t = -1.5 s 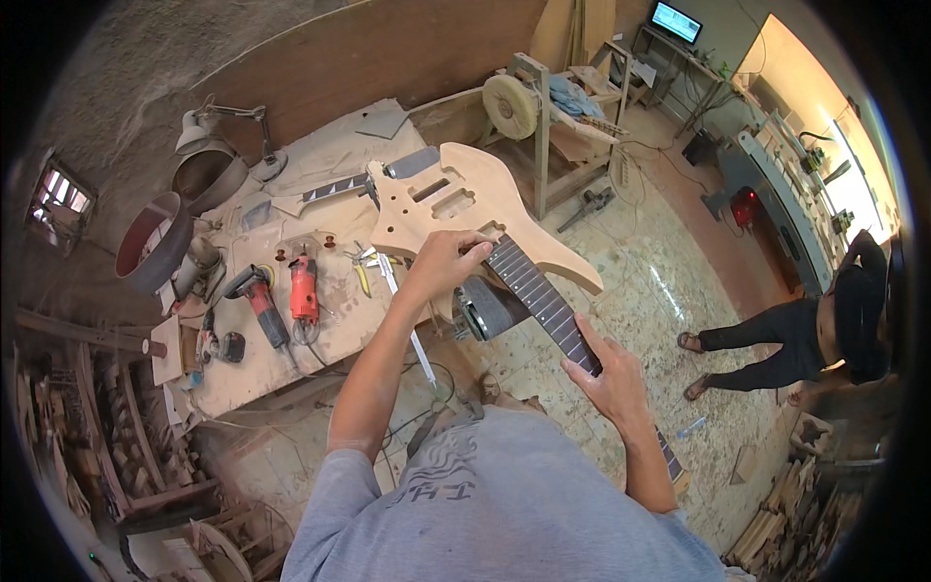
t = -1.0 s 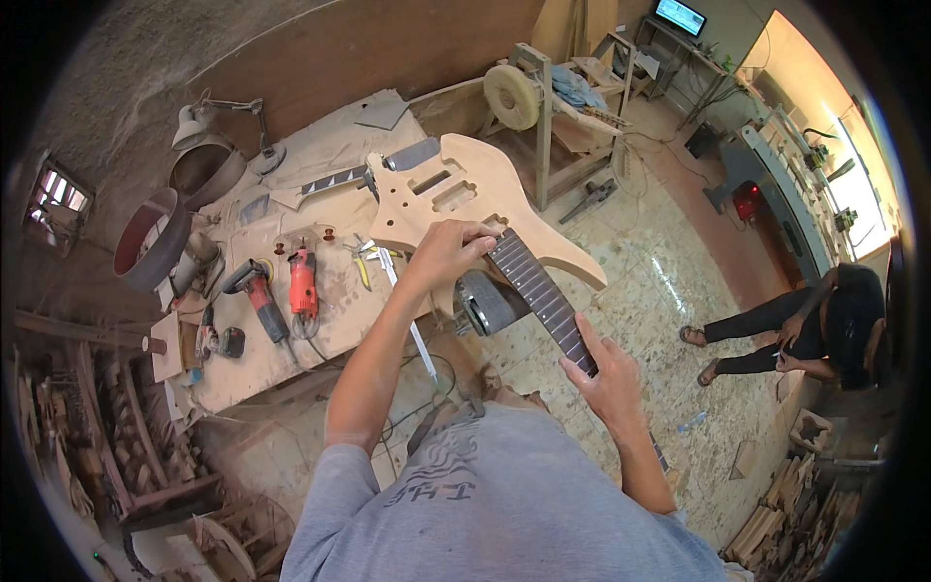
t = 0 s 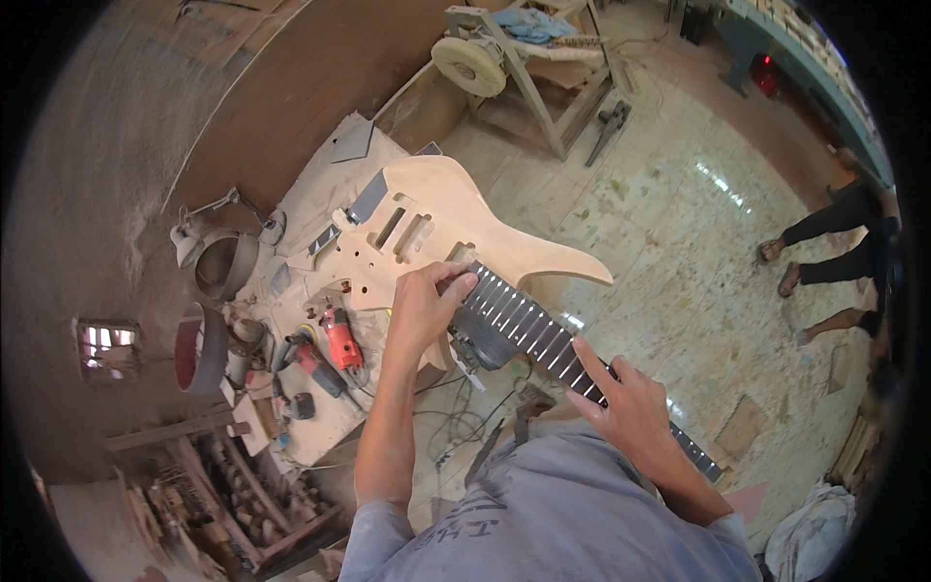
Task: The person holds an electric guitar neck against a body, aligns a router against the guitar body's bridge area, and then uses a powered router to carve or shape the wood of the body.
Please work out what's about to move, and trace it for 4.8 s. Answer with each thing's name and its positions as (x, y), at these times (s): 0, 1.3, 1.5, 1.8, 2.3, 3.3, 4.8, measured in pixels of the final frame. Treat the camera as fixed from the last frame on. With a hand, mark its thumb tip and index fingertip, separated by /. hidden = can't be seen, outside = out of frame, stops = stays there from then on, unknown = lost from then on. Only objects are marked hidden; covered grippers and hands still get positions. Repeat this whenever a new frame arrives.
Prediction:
guitar neck with dark fretboard: (579, 370) (575, 371) (576, 372) (573, 372) (575, 370) (589, 350) (583, 362)
left hand: (470, 278)/(462, 272) (488, 299)/(461, 284) (489, 297)/(462, 283) (492, 301)/(465, 286) (491, 296)/(473, 279) (532, 326)/(494, 301) (496, 303)/(464, 288)
right hand: (572, 401)/(579, 340) (577, 415)/(571, 342) (579, 418)/(570, 342) (580, 414)/(567, 342) (581, 411)/(566, 333) (596, 381)/(580, 301) (588, 390)/(573, 310)

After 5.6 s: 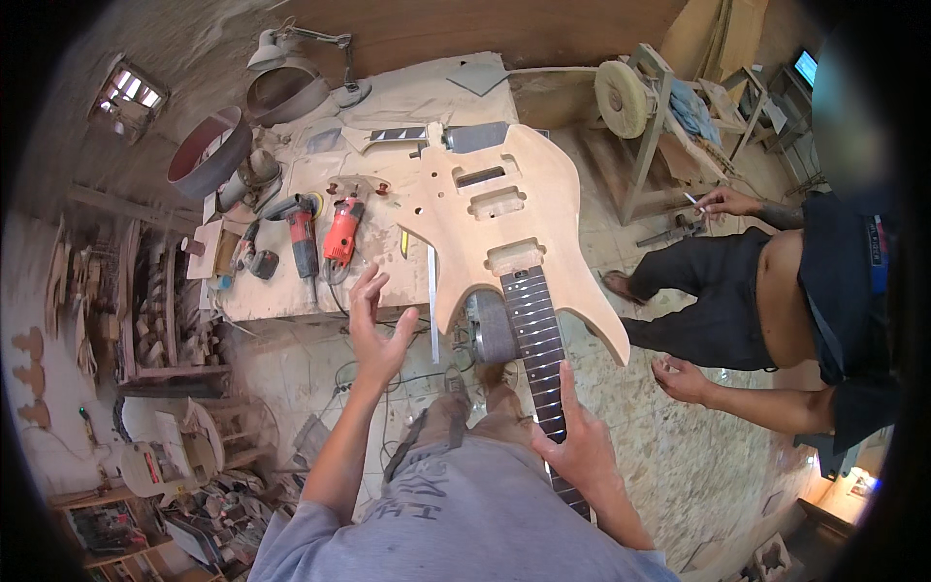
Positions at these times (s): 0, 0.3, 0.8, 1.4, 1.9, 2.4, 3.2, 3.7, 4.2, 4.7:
guitar neck with dark fretboard: (551, 400) (553, 396) (375, 354) (285, 291) (297, 279) (290, 287) stops
red trim router with clear base: (345, 227) (345, 227) (345, 227) (345, 227) (345, 227) (356, 221) (293, 372) (468, 492) (688, 370) (623, 251)
left hand: (412, 312)/(386, 276) (396, 341)/(373, 312) (438, 430)/(455, 386) (308, 304)/(302, 298) (316, 289)/(299, 284) (374, 231)/(360, 230) (302, 385)/(277, 346) (437, 460)/(455, 467) (365, 311)/(350, 290) (410, 270)/(406, 241)
right hand: (535, 431)/(571, 361) (539, 420)/(578, 364) (379, 384)/(377, 326) (417, 405)/(424, 372) (448, 435)/(469, 412) (450, 465)/(472, 448) (333, 492)/(303, 445) (473, 431)/(479, 385) (604, 356)/(643, 279) (549, 252)/(593, 189)

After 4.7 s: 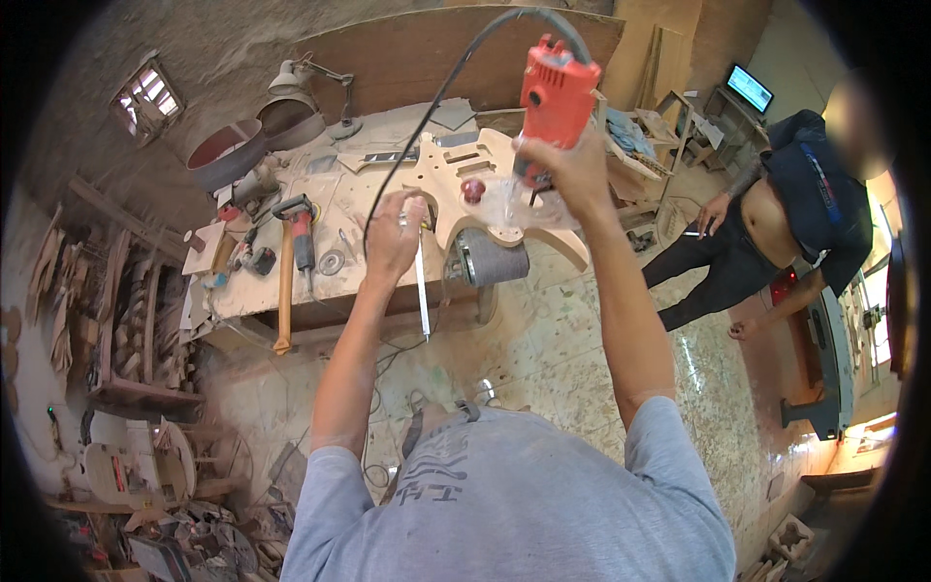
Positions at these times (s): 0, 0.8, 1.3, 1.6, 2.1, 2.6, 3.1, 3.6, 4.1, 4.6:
red trim router with clear base: (554, 119) (538, 171) (537, 172) (536, 174) (536, 168) (544, 174) (549, 176) (547, 173) (543, 164) (539, 157)
left hand: (421, 203)/(417, 191) (483, 225)/(474, 207) (481, 223)/(483, 196) (508, 149)/(504, 120) (534, 107)/(537, 108) (490, 218)/(486, 189) (485, 233)/(486, 207) (487, 227)/(485, 205) (482, 219)/(479, 199) (480, 215)/(477, 195)
right hand: (519, 141)/(539, 117) (508, 186)/(537, 158) (507, 189)/(535, 159) (510, 187)/(536, 155) (511, 186)/(535, 156) (512, 194)/(537, 166) (515, 195)/(539, 169) (514, 190)/(538, 166) (509, 182)/(533, 158) (507, 180)/(529, 151)

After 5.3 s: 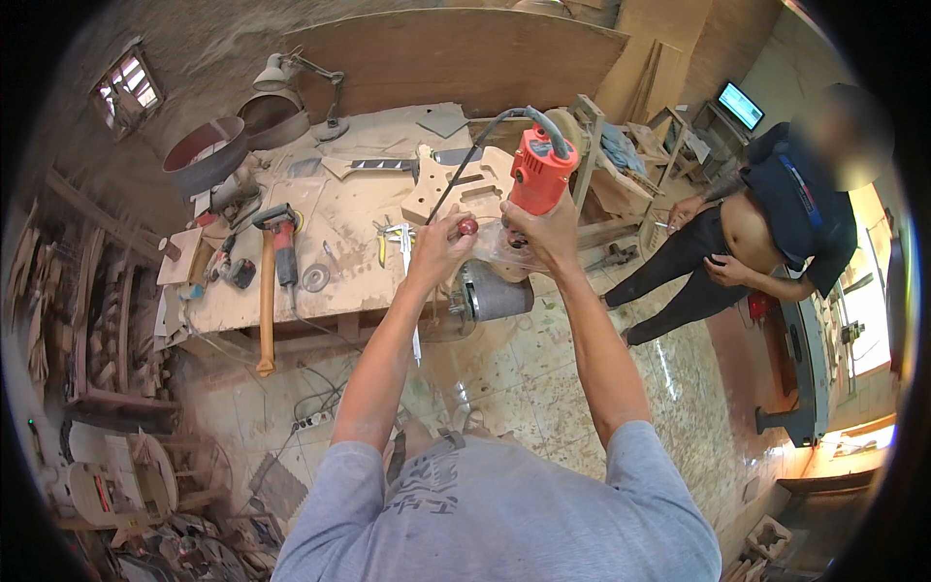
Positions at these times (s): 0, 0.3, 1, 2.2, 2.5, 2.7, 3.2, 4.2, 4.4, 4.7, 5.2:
red trim router with clear base: (538, 185) (537, 185) (541, 185) (558, 209) (560, 210) (559, 211) (556, 205) (546, 185) (545, 184) (537, 185) (533, 180)
left hand: (473, 237)/(468, 215) (473, 235)/(468, 216) (476, 238)/(469, 217) (487, 260)/(484, 236) (487, 261)/(485, 240) (486, 264)/(485, 240) (486, 259)/(483, 234) (476, 241)/(472, 219) (477, 237)/(470, 216) (472, 238)/(465, 217) (469, 234)/(461, 213)
right hand: (506, 205)/(529, 181) (503, 204)/(528, 177) (508, 205)/(530, 179) (524, 228)/(545, 207) (525, 231)/(547, 209) (525, 230)/(548, 208) (522, 225)/(545, 202) (511, 209)/(535, 179) (511, 206)/(533, 182) (502, 206)/(526, 180) (499, 202)/(521, 178)

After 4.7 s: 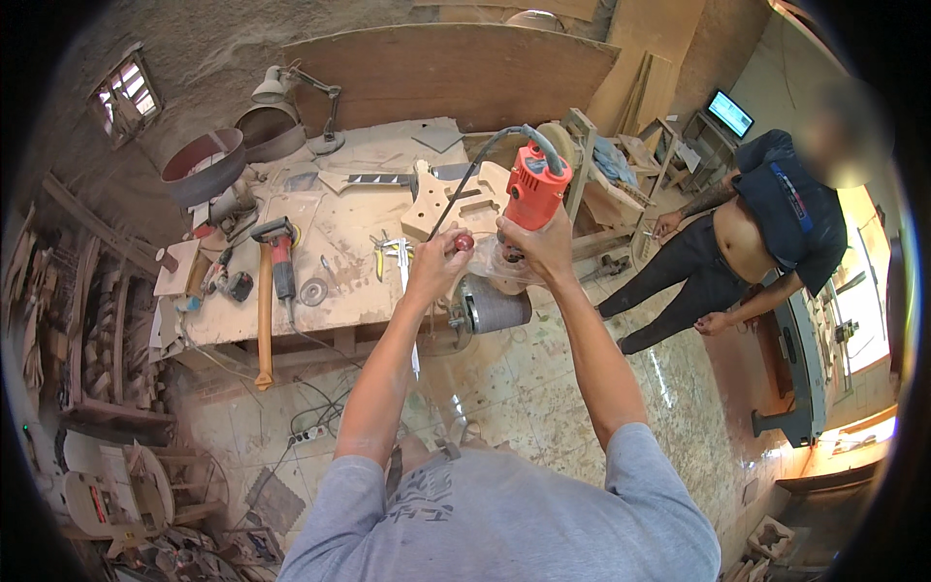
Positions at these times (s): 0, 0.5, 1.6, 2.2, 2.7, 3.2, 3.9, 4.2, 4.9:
red trim router with clear base: (534, 199) (530, 194) (517, 201) (515, 198) (517, 199) (516, 201) (516, 205) (519, 211) (527, 217)
left hand: (470, 252)/(463, 231) (467, 248)/(458, 227) (457, 251)/(450, 229) (456, 248)/(447, 227) (458, 249)/(449, 227) (455, 252)/(449, 232) (451, 257)/(447, 238) unknown
right hand: (501, 220)/(523, 195) (498, 217)/(519, 192) (486, 221)/(515, 188) (483, 218)/(513, 185) (484, 220)/(514, 185) (482, 221)/(512, 187) (480, 226)/(508, 194) (483, 232)/(509, 201) (490, 238)/(512, 214)

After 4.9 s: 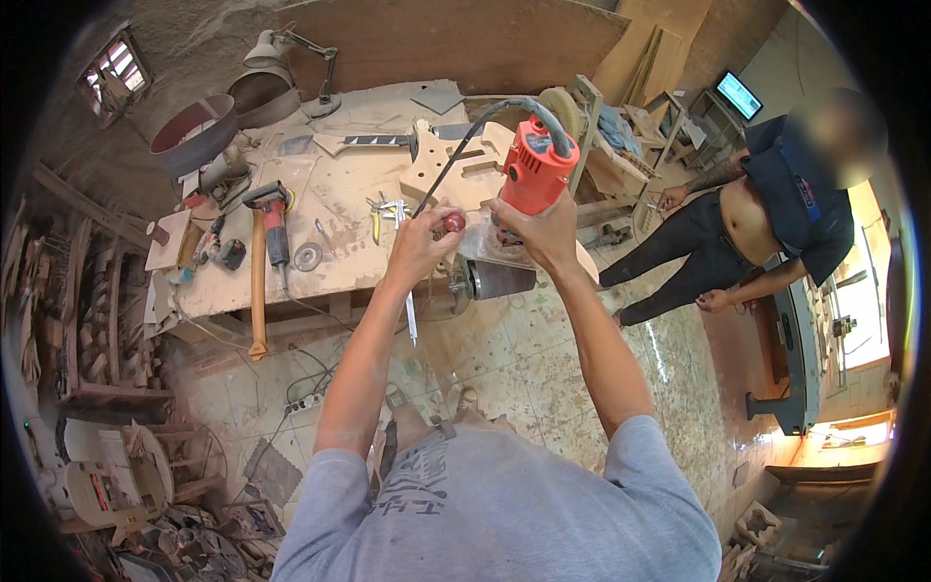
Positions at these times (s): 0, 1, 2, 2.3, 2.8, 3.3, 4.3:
red trim router with clear base: (534, 180) (567, 215) (577, 217) (580, 206) (586, 224) (436, 208) (293, 252)
left hand: (460, 232)/(457, 210) (481, 230)/(488, 210) (494, 229)/(502, 206) (494, 225)/(501, 206) (497, 235)/(507, 215) (354, 241)/(370, 235) (273, 313)/(276, 308)
right hand: (494, 201)/(518, 176) (511, 215)/(544, 200) (523, 213)/(558, 202) (527, 212)/(566, 192) (533, 225)/(568, 209) (428, 250)/(442, 181) (309, 248)/(279, 250)

